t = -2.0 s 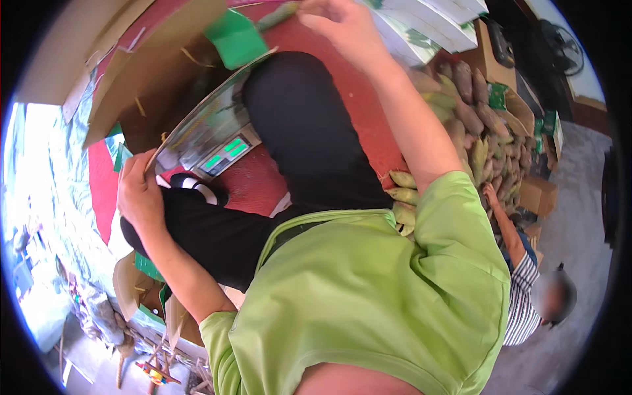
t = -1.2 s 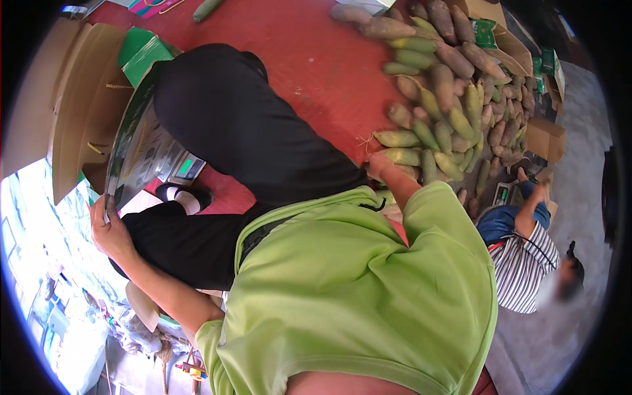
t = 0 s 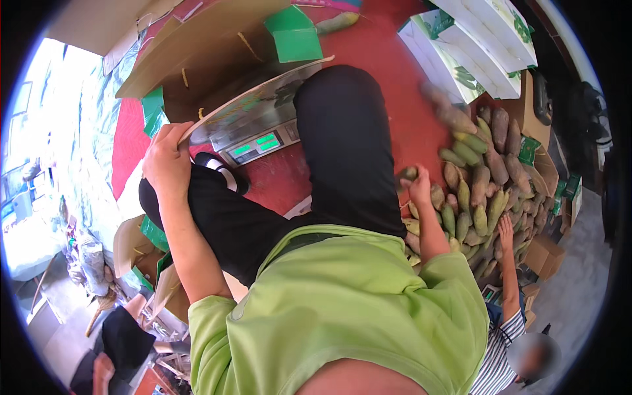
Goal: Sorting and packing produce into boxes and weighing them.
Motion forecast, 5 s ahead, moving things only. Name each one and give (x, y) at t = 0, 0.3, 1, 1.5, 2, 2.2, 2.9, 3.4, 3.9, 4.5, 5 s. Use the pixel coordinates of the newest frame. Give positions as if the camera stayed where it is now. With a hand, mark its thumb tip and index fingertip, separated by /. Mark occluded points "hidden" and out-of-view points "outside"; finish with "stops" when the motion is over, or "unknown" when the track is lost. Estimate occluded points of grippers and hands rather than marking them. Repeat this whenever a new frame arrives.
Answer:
open green-and-white produce box: (222, 79) (222, 85) (221, 84) (239, 70) (219, 76) (224, 78) (230, 83) (224, 84) (220, 84) (223, 90) (220, 82)
green radish: (407, 176) (404, 57) hidden hidden hidden hidden hidden hidden hidden hidden hidden
green radish: (425, 214) (425, 214) (425, 214) (425, 214) (433, 215) (431, 216) (433, 217) (415, 163) outside (226, 89) hidden
left hand: (185, 136)/(188, 124) (184, 136)/(190, 124) (185, 134)/(190, 122) (186, 127)/(186, 117) (176, 133)/(174, 124) (180, 132)/(180, 124) (184, 133)/(187, 123) (185, 138)/(190, 126) (184, 138)/(191, 124) (186, 138)/(192, 125) (178, 134)/(179, 123)
right hand: (402, 187)/(413, 169) (430, 74)/(451, 49) (295, 37)/(287, 17) (428, 189)/(429, 185) (403, 218)/(411, 200) (406, 218)/(410, 201) (416, 204)/(417, 203) (424, 158)/(423, 154) outside (192, 50)/(184, 35) (414, 134)/(414, 126)

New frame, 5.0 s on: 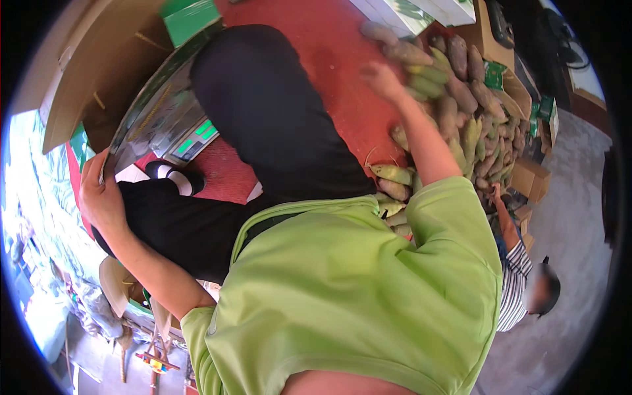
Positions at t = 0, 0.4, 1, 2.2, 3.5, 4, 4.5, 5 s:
open green-and-white produce box: (133, 89) (134, 79) (135, 94) (135, 89) (131, 96) (148, 66) (136, 69) (135, 84)
green radish: (392, 174) (383, 170) (402, 177) (392, 146) (148, 83) hidden hidden hidden
left hand: (108, 159)/(106, 148) (106, 156)/(102, 152) (110, 156)/(106, 151) (114, 157)/(115, 146) (114, 157)/(115, 144) (115, 146)/(113, 134) (106, 155)/(103, 147) (110, 156)/(108, 147)
right hand: (363, 78)/(361, 70) (381, 165)/(381, 160) (376, 178)/(374, 167) (389, 119)/(391, 122) (199, 8)/outside (392, 154)/(392, 156) (390, 184)/(394, 182) (403, 197)/(418, 188)

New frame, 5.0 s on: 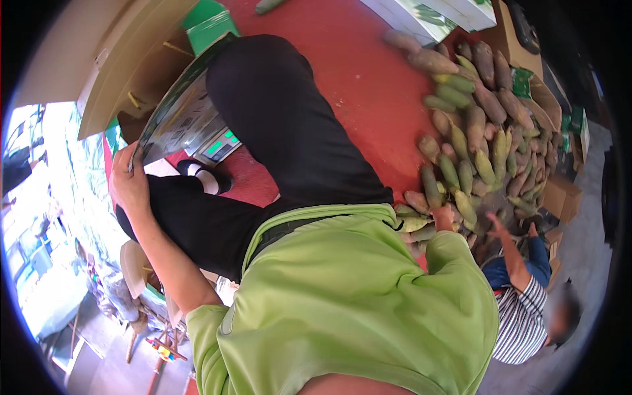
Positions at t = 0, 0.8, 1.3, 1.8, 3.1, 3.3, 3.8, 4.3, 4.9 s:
open green-and-white produce box: (163, 89) (159, 94) (156, 103) (158, 106) (165, 89) (168, 93) (170, 101) (172, 101) (166, 103)
green radish: (431, 186) (388, 176) outside hidden hidden hidden hidden hidden hidden
green radish: hidden hidden hidden hidden hidden hidden (433, 178) (415, 179) (400, 159)
left hand: (138, 150)/(137, 142) (137, 149)/(133, 140) (134, 147)/(126, 141) (134, 144)/(127, 137) (117, 147)/(113, 136) (121, 142)/(116, 134) (128, 142)/(120, 135) stops
right hand: (429, 211)/(446, 203) (411, 181)/(412, 176) (332, 24)/outside (195, 27)/outside (434, 159)/(442, 156) (438, 165)/(449, 149) (436, 167)/(440, 155) (417, 186)/(419, 168) (405, 168)/(400, 155)

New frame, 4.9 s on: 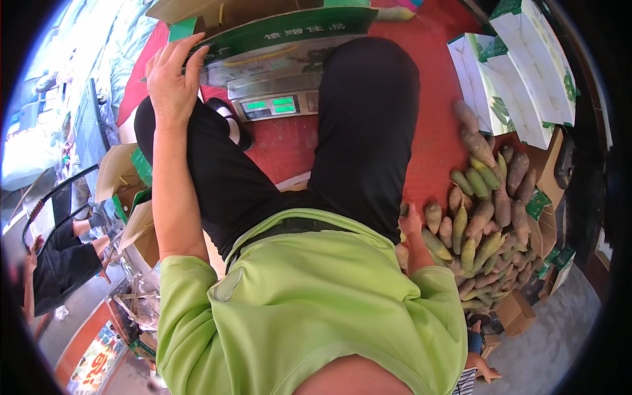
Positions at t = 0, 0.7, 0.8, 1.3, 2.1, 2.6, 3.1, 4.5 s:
open green-and-white produce box: (267, 38) (261, 27) (260, 25) (267, 32) (269, 31) (271, 29) (261, 30) (257, 38)
green radish: (404, 209) outside outside (250, 22) hidden hidden hidden hidden
green radish: hidden hidden hidden hidden hidden hidden (421, 188) (263, 21)
right hand: (404, 219)/(407, 206) (489, 5)/outside unknown

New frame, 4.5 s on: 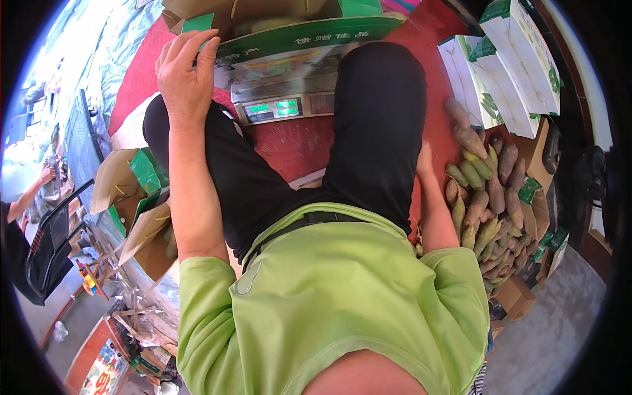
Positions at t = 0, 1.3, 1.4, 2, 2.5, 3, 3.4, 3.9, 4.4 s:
open green-and-white produce box: (281, 38) (288, 38) (288, 38) (288, 37) (287, 37) (283, 24) (274, 18) (259, 19) (275, 30)
right hand: (407, 141)/(406, 137) (394, 188)/(393, 183) (394, 188)/(393, 183) (398, 189)/(397, 184) (404, 184)/(402, 179) (410, 154)/(407, 148) (434, 98)/(432, 89) outside outside

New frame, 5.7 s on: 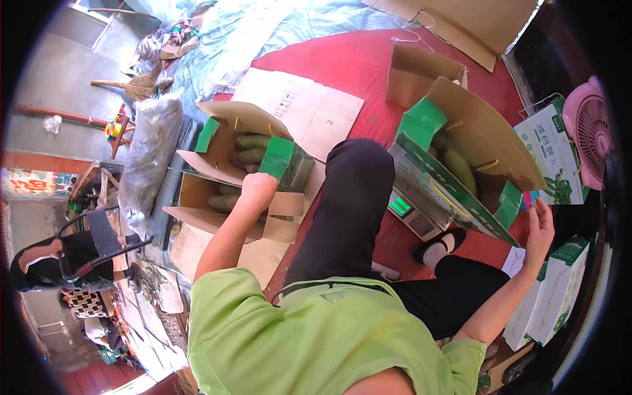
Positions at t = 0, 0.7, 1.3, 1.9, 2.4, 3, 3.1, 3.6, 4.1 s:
open green-and-white produce box: (459, 170) (459, 168) (459, 172) (391, 98) (272, 107) (277, 98) stops
green radish: (459, 170) (459, 170) (421, 128) (370, 86) (269, 102) hidden hidden hidden hidden
left hand: (267, 193)/(266, 192) (404, 153)/(420, 130) (433, 178)/(432, 176) (301, 82)/(297, 80) (224, 105)/(225, 107) (328, 114)/(334, 106) (362, 127)/(370, 120) (437, 221)/(447, 216) (423, 203)/(429, 197)
right hand: (533, 209)/(536, 197) (533, 196)/(544, 185) (534, 174)/(538, 174) (448, 42)/(454, 40) (331, 87)/(330, 87) (454, 168)/(455, 161) (471, 180)/(472, 172) (532, 236)/(539, 232) (550, 257)/(562, 264)

